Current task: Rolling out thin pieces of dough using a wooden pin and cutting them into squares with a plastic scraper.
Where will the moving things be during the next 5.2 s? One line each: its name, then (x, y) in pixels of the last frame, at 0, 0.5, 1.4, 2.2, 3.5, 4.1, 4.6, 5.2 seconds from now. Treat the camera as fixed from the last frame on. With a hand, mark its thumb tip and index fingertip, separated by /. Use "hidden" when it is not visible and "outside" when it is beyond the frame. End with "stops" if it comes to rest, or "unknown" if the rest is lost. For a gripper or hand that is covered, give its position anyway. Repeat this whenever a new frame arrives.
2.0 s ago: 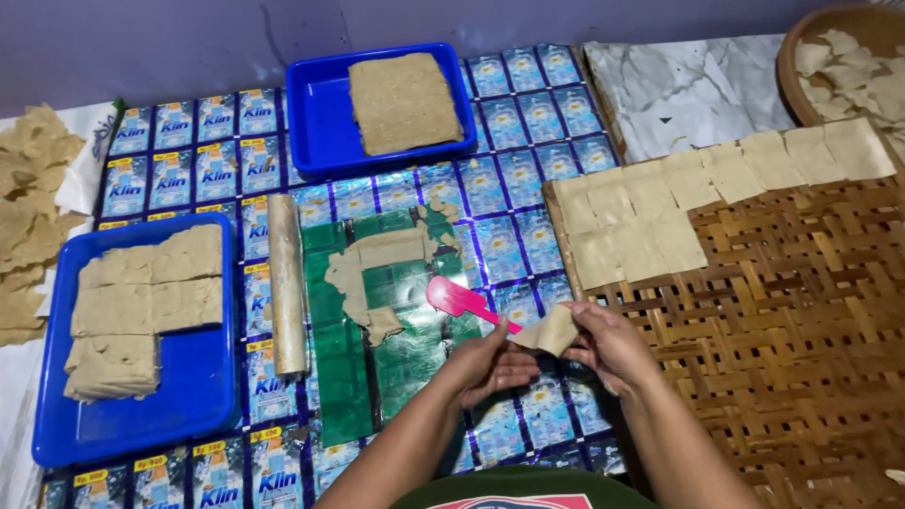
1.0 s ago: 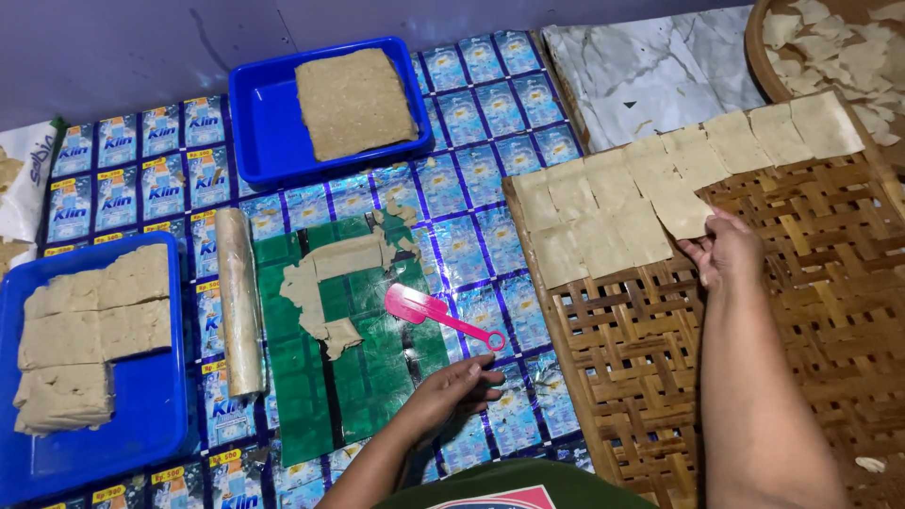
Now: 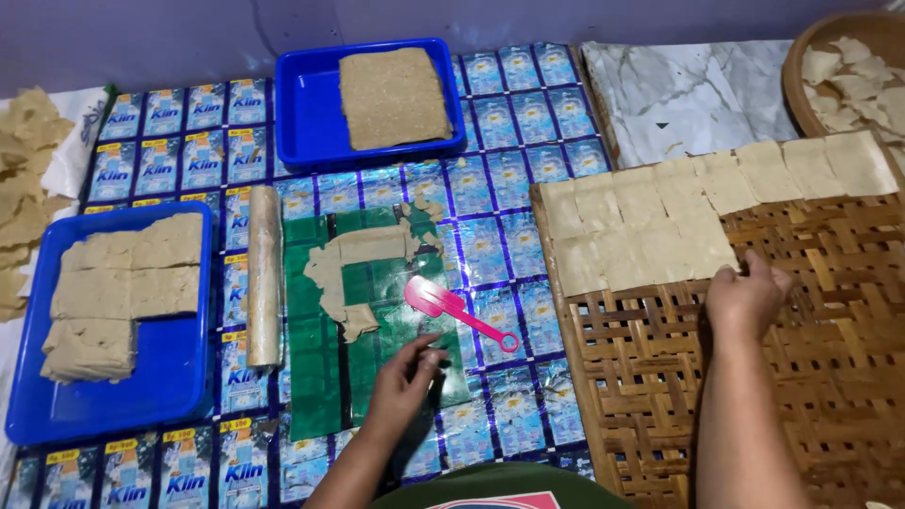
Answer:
pink plastic scraper: (451, 305) (455, 305) (386, 336) (348, 295) (450, 259) (380, 251) (450, 229) (385, 224)
left hand: (434, 359)/(438, 337) (422, 369)/(423, 353) (346, 391)/(337, 389) (341, 389)/(336, 386) (339, 386)/(337, 384) (338, 373)/(337, 360) (310, 299)/(314, 281) (323, 240)/(328, 210)
right hand: (731, 276)/(746, 258) (482, 333)/(473, 317) (413, 358)/(395, 336) (372, 327)/(354, 301) (446, 287)/(450, 259) (394, 276)/(383, 249) (470, 240)/(458, 226) (416, 221)/(391, 219)

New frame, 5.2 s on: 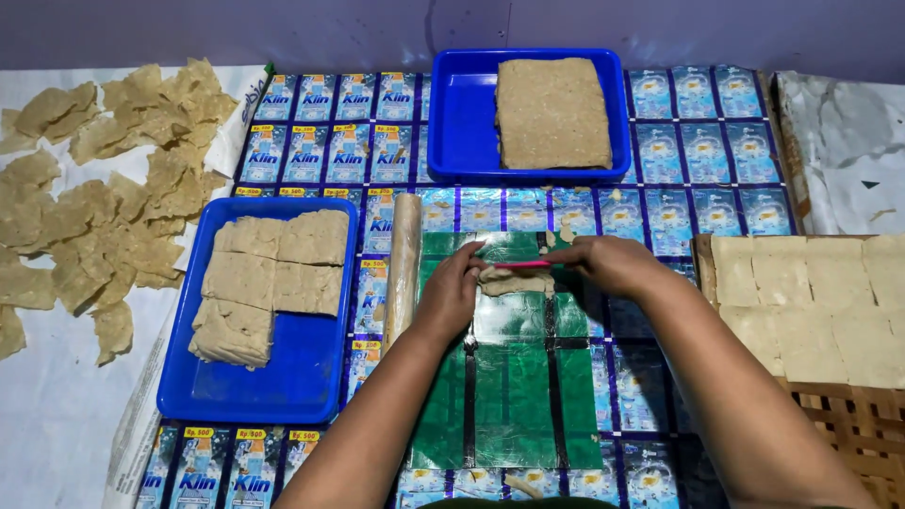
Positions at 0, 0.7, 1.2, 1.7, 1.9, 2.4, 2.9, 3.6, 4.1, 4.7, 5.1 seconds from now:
pink plastic scraper: (534, 264) (512, 293) (544, 301) (527, 371) stops
wooden rolling pin: (403, 276) (404, 275) (419, 269) (495, 289) (503, 281) (507, 282) (507, 276) (505, 304) (509, 279) (508, 318) (497, 328)
irregular sheet of dough: (515, 281) (527, 287) (506, 284) hidden hidden hidden (513, 301) stops
left hand: (474, 275)/(484, 245) (425, 327)/(389, 286) (425, 333)/(391, 290) (470, 308)/(489, 271) (489, 297)/(499, 262) (484, 238)/(463, 251) (464, 238)/(461, 223) (474, 308)/(467, 274) (469, 247)/(459, 217) (475, 328)/(468, 292) (434, 345)/(466, 308)
right hand: (576, 270)/(545, 261) (544, 329)/(516, 300) (581, 336)/(552, 308) (557, 266)/(558, 241) (547, 253)/(544, 240) (536, 256)/(559, 268) (544, 241)/(544, 221) (539, 315)/(561, 269) (540, 239)/(552, 203) (541, 322)/(562, 279) (548, 375)/(545, 330)

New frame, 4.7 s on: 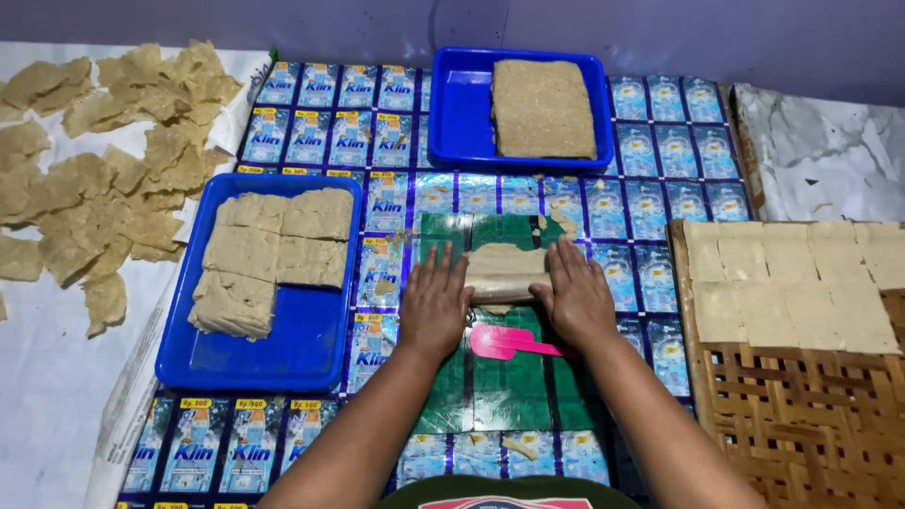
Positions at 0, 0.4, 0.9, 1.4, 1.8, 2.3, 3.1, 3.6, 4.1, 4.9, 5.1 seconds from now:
pink plastic scraper: (515, 342) (515, 342) (516, 345) (509, 392) stops
wooden rolling pin: (499, 288) (492, 301) (492, 375) (516, 340) (532, 343) (555, 330) (422, 267) (426, 279) (472, 284) (499, 275) (498, 254)
left hand: (472, 290)/(466, 256) (434, 305)/(465, 270) (468, 365)/(479, 346) (497, 330)/(517, 308) (527, 307)/(522, 267) (548, 351)/(556, 303) (427, 298)/(396, 281) (432, 304)/(403, 286) (469, 307)/(455, 272) (475, 252)/(469, 222) (470, 210)/(460, 183)
right hand: (533, 287)/(552, 247) (540, 334)/(537, 291) (548, 368)/(543, 338) (533, 407)/(545, 349) (554, 408)/(569, 354) (597, 388)/(595, 342) (573, 231)/(573, 223) (520, 292)/(522, 294) (543, 248)/(545, 234) (533, 254)/(547, 221) (533, 215)/(538, 185)

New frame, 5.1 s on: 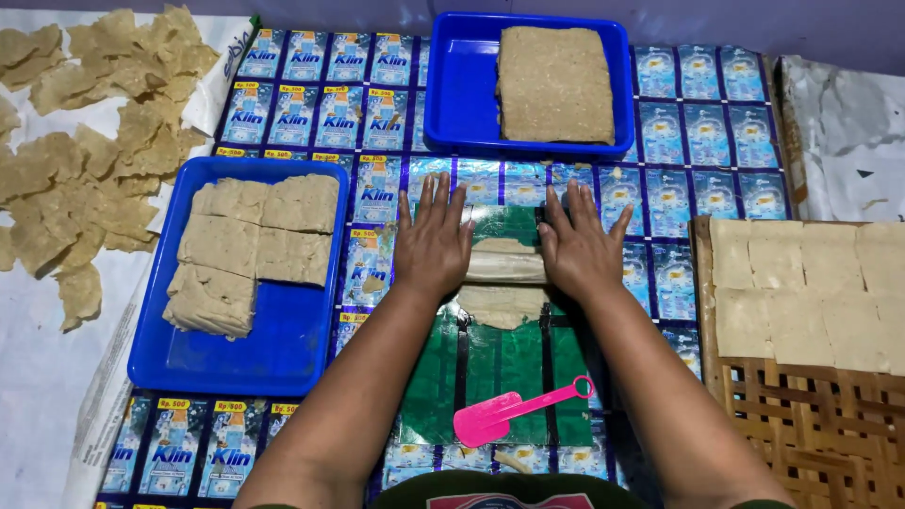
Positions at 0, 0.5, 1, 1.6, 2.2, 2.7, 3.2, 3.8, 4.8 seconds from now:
pink plastic scraper: (511, 411) (511, 411) (511, 411) (511, 411) (511, 411) (503, 435) (559, 366) (566, 365) (543, 319)
wooden rolling pin: (501, 267) (501, 261) (498, 304) (495, 301) (507, 247) (496, 301) (397, 267) stops
left hand: (472, 220)/(462, 188) (462, 211)/(451, 173) (461, 296)/(455, 259) (467, 286)/(456, 248) (474, 187)/(446, 158) (458, 319)/(451, 283) (396, 325)/(371, 293) (400, 328)/(378, 299) (398, 329)/(378, 300)
right hand: (541, 225)/(549, 190) (545, 211)/(554, 177) (537, 301)/(556, 257) (535, 293)/(560, 250) (555, 186)/(573, 155) (519, 445)/(527, 431) (562, 408)/(571, 405) (557, 406)/(567, 405) (538, 355)/(546, 358)

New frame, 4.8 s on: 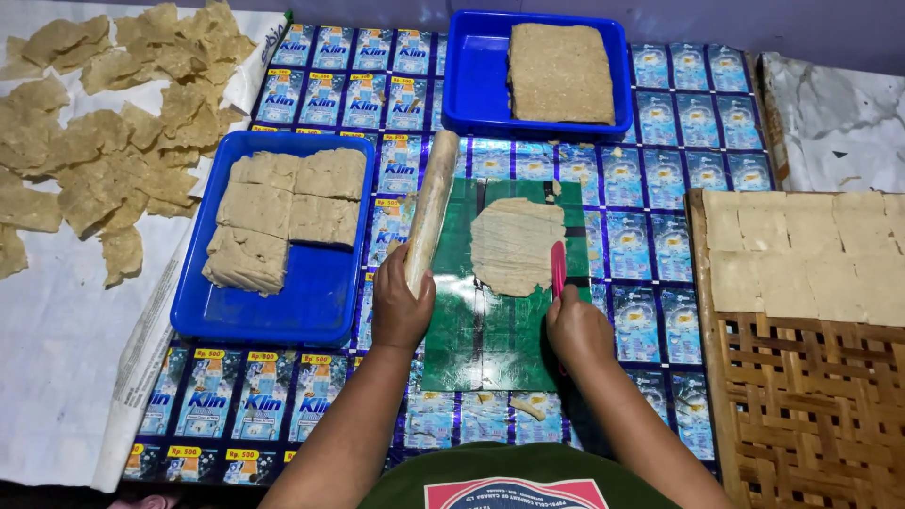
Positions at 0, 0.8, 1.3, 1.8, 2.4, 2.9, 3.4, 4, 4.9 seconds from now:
pink plastic scraper: (559, 273) (598, 229) (600, 233) (565, 231) (509, 226) (603, 255) (572, 274) (511, 274) (492, 307)
right hand: (556, 301)/(563, 306) (624, 263)/(615, 242) (621, 238)/(620, 241) (585, 236)/(585, 240) (521, 233)/(522, 231) (627, 265)/(622, 263) (593, 276)/(591, 279) (523, 281)/(525, 278) (485, 335)/(496, 331)

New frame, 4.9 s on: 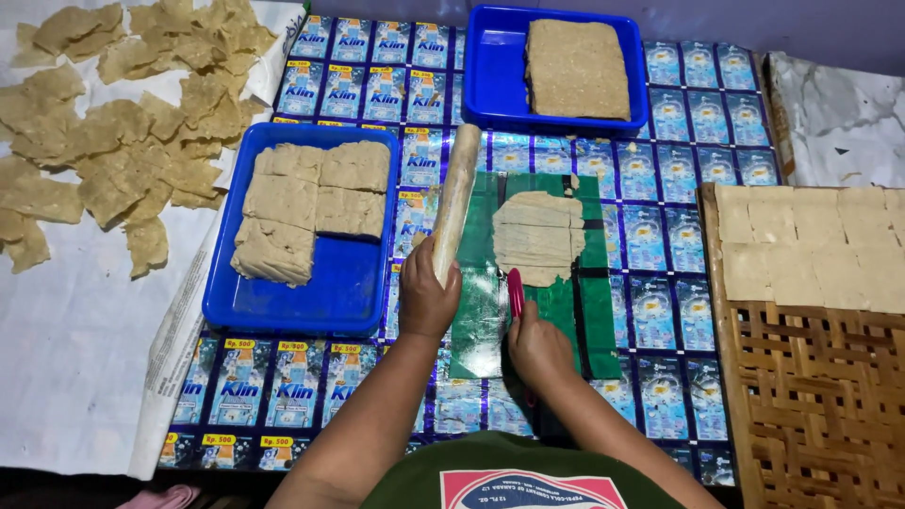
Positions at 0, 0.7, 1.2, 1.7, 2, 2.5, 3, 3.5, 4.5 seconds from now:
pink plastic scraper: (516, 297) (513, 239) (593, 291) (531, 302) (585, 301) (606, 246) (617, 274) (617, 231) (587, 246)
left hand: (453, 266)/(434, 239) (451, 264)/(432, 238) (453, 263)/(432, 236) (451, 266)/(429, 236) (451, 266)/(430, 237) (458, 266)/(432, 235) (527, 272)/(514, 240) (543, 281)/(539, 251) (546, 254)/(552, 237)
right hand: (514, 323)/(522, 319) (511, 260)/(519, 263) (593, 307)/(598, 316) (556, 346)/(545, 302) (602, 329)/(602, 310) (622, 259)/(610, 250) (641, 303)/(630, 283) (630, 257)/(615, 233) (605, 258)/(591, 261)

